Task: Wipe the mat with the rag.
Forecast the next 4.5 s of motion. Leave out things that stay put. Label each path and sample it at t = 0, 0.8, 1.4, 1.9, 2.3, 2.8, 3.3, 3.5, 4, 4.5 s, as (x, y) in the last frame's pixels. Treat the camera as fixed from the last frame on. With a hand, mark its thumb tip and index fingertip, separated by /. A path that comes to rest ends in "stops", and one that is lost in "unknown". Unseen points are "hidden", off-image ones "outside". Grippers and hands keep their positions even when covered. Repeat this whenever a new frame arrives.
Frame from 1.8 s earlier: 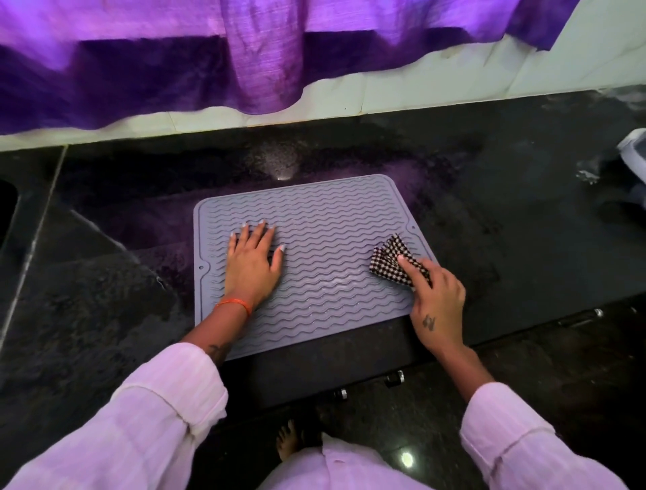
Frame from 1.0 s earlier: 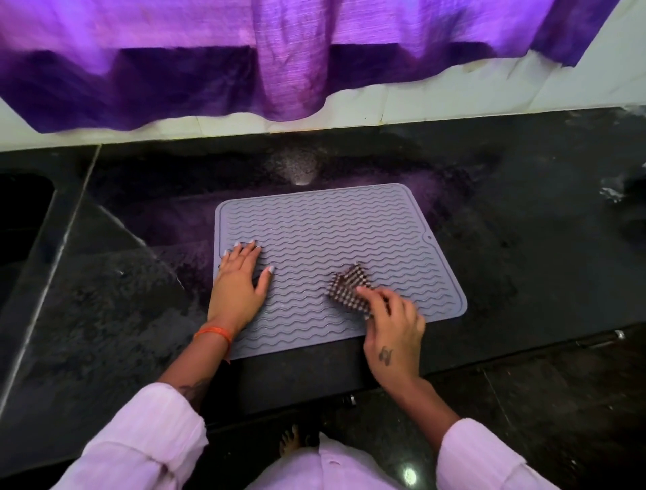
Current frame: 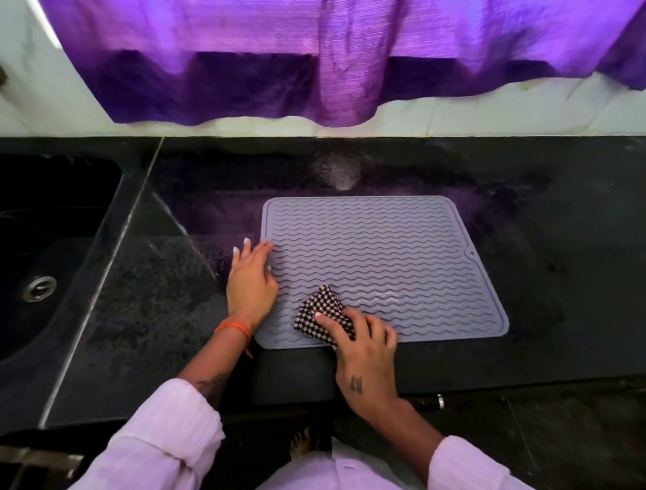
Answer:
black and white checkered rag: (321, 314) (267, 307) (313, 239) (300, 226) (275, 207) (338, 202) (452, 207) (461, 207) (283, 251) (433, 247)
left hand: (265, 267)/(268, 239) (228, 264)/(222, 252) (245, 274)/(224, 256) (262, 256)/(256, 230) (265, 262)/(259, 235) (266, 265)/(260, 239) (266, 264)/(259, 238) stops
right hand: (339, 351)/(319, 316) (300, 326)/(264, 304) (319, 234)/(313, 224) (288, 217)/(322, 196) (273, 222)/(268, 194) (338, 212)/(340, 188) (448, 217)/(458, 196) (445, 213)/(461, 194) (283, 268)/(285, 234) (425, 257)/(439, 229)

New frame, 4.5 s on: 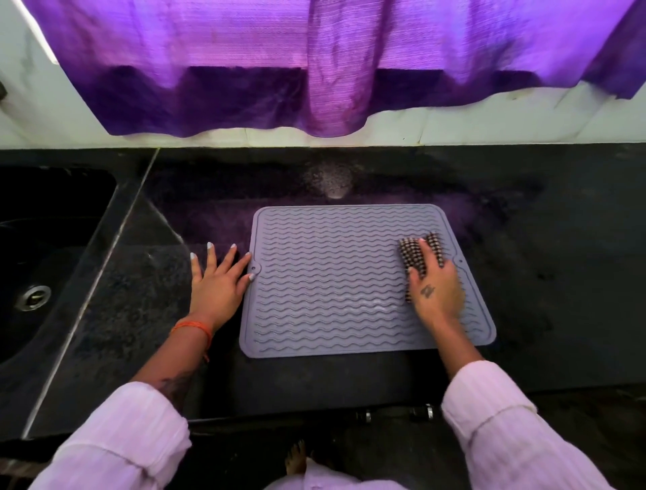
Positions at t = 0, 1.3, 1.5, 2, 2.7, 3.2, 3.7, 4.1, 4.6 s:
black and white checkered rag: (420, 256) (373, 296) (439, 296) (495, 283) (458, 212) (419, 195) (303, 199) (256, 213) (239, 302)
left hand: (250, 270)/(247, 247) (250, 271)/(247, 250) (251, 272)/(247, 252) (251, 271)/(248, 253) (253, 269)/(248, 252) (254, 270)/(248, 253) (253, 269)/(249, 251) (254, 268)/(250, 250) (223, 253)/(222, 245)
right hand: (412, 265)/(426, 238) (367, 310)/(374, 275) (432, 309)/(440, 274) (483, 288)/(521, 255) (452, 231)/(473, 202) (411, 209)/(416, 189) (302, 212)/(298, 189) (262, 229)/(246, 207) (259, 336)/(224, 312)

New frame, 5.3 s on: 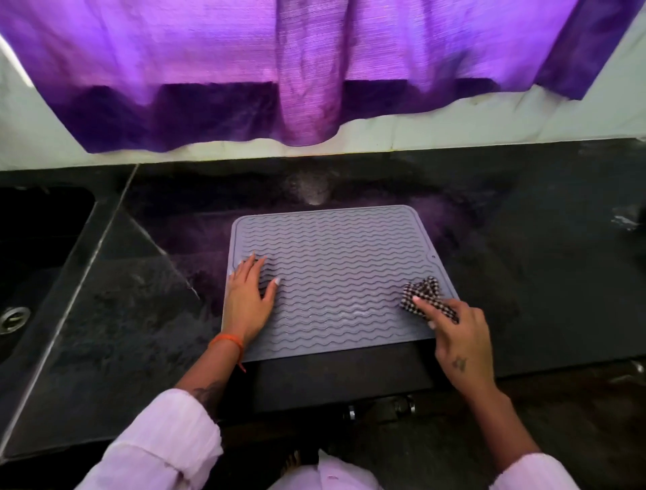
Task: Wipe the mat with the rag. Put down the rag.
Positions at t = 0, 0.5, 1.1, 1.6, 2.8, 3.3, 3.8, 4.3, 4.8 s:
black and white checkered rag: (425, 299) (437, 253) (411, 211) (343, 253) (13, 253) outside outside outside outside
left hand: (277, 277)/(264, 257) (278, 280)/(265, 258) (281, 280)/(266, 262) (276, 274)/(266, 260) outside outside outside outside outside
right hand: (441, 324)/(420, 296) (445, 271)/(440, 247) (419, 223)/(415, 202) (341, 250)/(348, 233) outside outside outside outside outside

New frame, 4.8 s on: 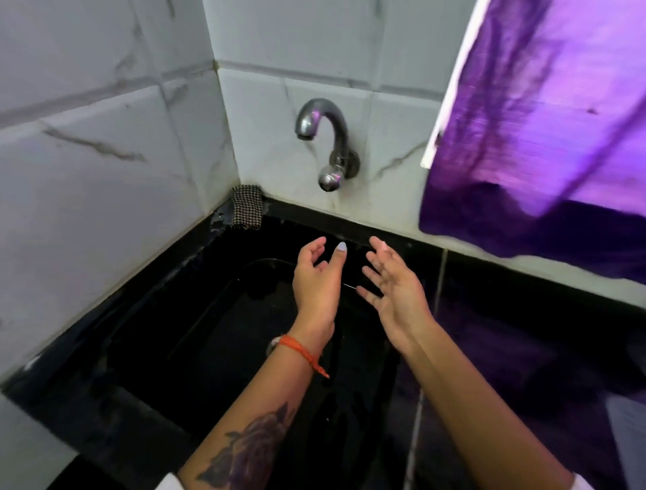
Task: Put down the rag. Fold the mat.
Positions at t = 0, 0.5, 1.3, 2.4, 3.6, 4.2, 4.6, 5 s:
gray wavy silicone mat: (630, 443) (630, 443) (630, 443) outside outside outside outside outside
left hand: (343, 244)/(326, 235) (629, 432)/(583, 398) outside outside/(624, 486) outside/(635, 489) outside outside outside
right hand: (377, 248)/(369, 236) outside outside outside outside outside outside (640, 461)/(605, 423)

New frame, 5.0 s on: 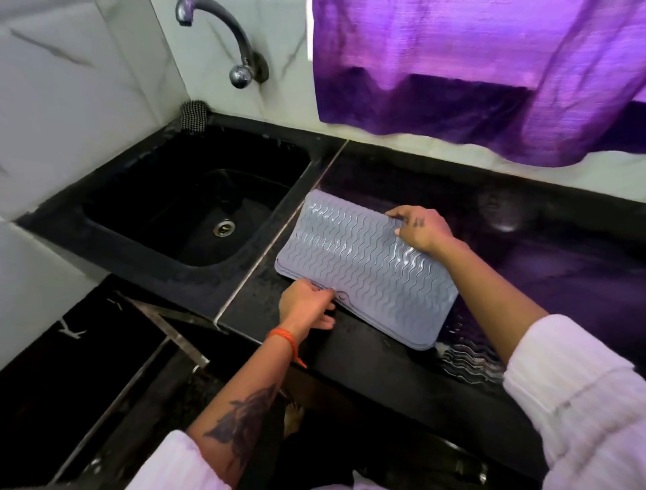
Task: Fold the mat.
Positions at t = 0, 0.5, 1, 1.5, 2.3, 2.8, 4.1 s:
gray wavy silicone mat: (367, 267) (370, 270) (371, 251) (382, 225) (378, 234) (375, 237) (365, 224)
left hand: (333, 288)/(326, 297) (302, 234)/(299, 206) (317, 186)/(327, 178) (331, 148)/(332, 150) (332, 167)/(332, 170) (330, 169)/(326, 172) (304, 217)/(298, 216)
right hand: (396, 226)/(386, 211) (468, 286)/(455, 248) (460, 228)/(446, 211) (469, 190)/(470, 197) (448, 202)/(451, 202) (440, 209)/(447, 206) (420, 271)/(439, 256)

